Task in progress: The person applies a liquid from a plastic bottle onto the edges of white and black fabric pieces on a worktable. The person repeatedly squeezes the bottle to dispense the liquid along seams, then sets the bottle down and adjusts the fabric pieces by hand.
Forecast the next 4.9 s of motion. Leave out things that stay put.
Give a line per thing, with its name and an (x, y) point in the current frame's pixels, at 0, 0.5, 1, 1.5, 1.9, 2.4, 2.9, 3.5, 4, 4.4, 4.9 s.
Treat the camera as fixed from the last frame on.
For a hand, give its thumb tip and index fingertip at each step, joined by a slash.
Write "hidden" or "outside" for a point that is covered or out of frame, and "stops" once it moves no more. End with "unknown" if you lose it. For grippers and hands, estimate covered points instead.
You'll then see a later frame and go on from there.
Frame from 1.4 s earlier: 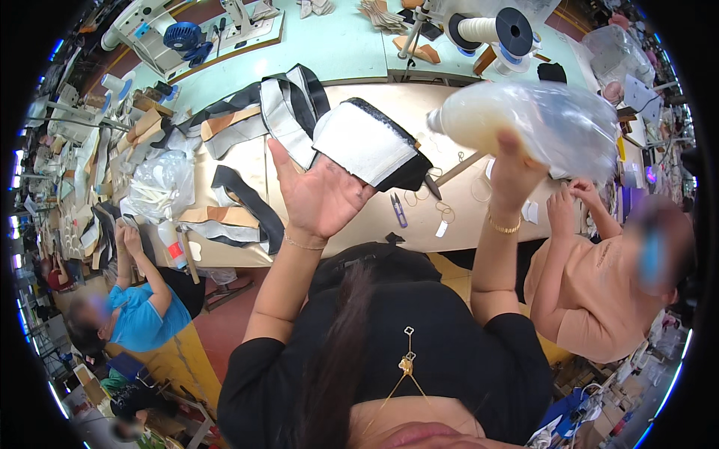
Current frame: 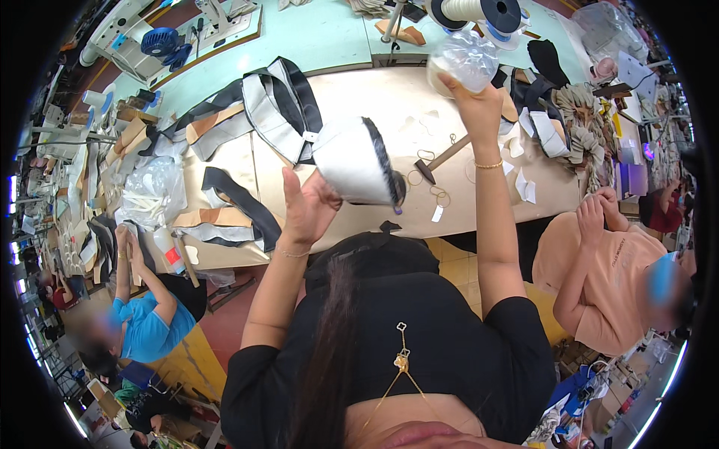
clear plastic glue bottle: (462, 64) (453, 111) stops
white and black fabric piece: (357, 163) (313, 167) (358, 188) (366, 189) (363, 191) (343, 107) (336, 124) (341, 117) stops
white and black fabric piece with tan patch: (507, 99) (507, 99) (507, 99) (507, 99) (507, 99) (507, 99) (488, 92) (557, 133) (369, 221) (324, 194) (278, 197)
left hand: (271, 164)/(344, 149) (255, 163)/(299, 147) (328, 172)/(360, 170) (346, 183)/(372, 188) (321, 169)/(353, 171) (307, 91)/(333, 88) (316, 144)/(302, 142) (445, 147)/(466, 153) (285, 211)/(316, 187) (241, 191)/(298, 150) (259, 185)/(256, 168)
right hand: (442, 82)/(452, 71) (439, 114)/(447, 112) (440, 132)/(456, 128) (405, 172)/(388, 187) (390, 187)/(379, 192) (456, 152)/(450, 149) (495, 120)/(499, 116) (557, 148)/(540, 133) (475, 27)/(479, 26) (461, 43)/(467, 47) (331, 281)/(319, 267)

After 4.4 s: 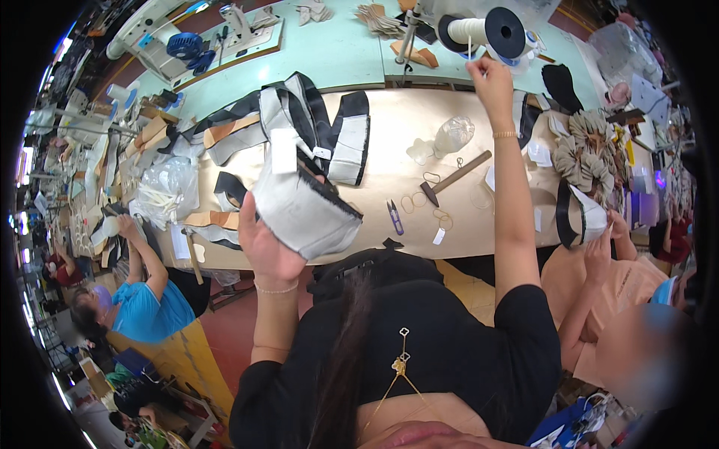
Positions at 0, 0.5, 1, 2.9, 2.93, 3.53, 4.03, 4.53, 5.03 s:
white and black fabric piece with tan patch: (303, 208) (285, 196) (255, 221) (332, 166) (333, 171) (325, 236) (326, 250) (327, 251) (334, 255)
thin white tape strip: (470, 51) hidden hidden (553, 125) (565, 145) (334, 276) (353, 218) (359, 223) (363, 222)
left hand: (241, 198)/(296, 165) (261, 194)/(262, 178) (212, 216)/(224, 198) (312, 200)/(315, 160) (320, 206)/(321, 163) (318, 255)/(332, 219) (320, 266)/(335, 225) (325, 274)/(341, 230) (325, 248)/(342, 234)
right hand: (466, 67)/(473, 70) (318, 290)/(308, 275) (428, 143)/(432, 133) (558, 130)/(557, 128) (572, 142)/(570, 133) (343, 273)/(339, 268) (342, 228)/(348, 224) (340, 236)/(344, 230) (350, 230)/(355, 225)

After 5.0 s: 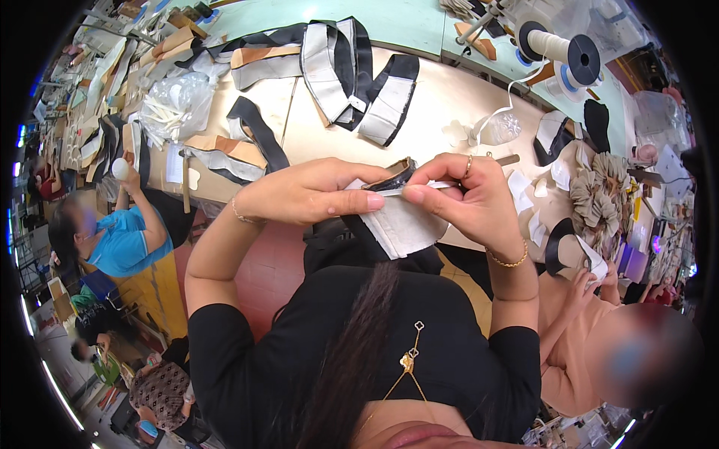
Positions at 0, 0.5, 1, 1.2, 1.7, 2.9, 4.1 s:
white and black fabric piece with tan patch: (399, 216) (404, 213) (417, 214) (398, 214) (398, 215) (413, 207) (443, 187)
thin white tape strip: (427, 187) (447, 177) (433, 183) (411, 188) (432, 174) (443, 163) (478, 146)
left hand: (380, 204)/(391, 193) (381, 212)/(394, 191) (388, 217)/(404, 196) (382, 217)/(372, 202) (377, 219)/(388, 197) (393, 225)/(411, 189) (423, 199)/(435, 169)
right hand: (413, 192)/(416, 189) (423, 184)/(437, 186) (407, 198)/(420, 193) (394, 201)/(405, 194) (416, 186)/(429, 183) (425, 176)/(436, 170) (458, 153)/(470, 152)

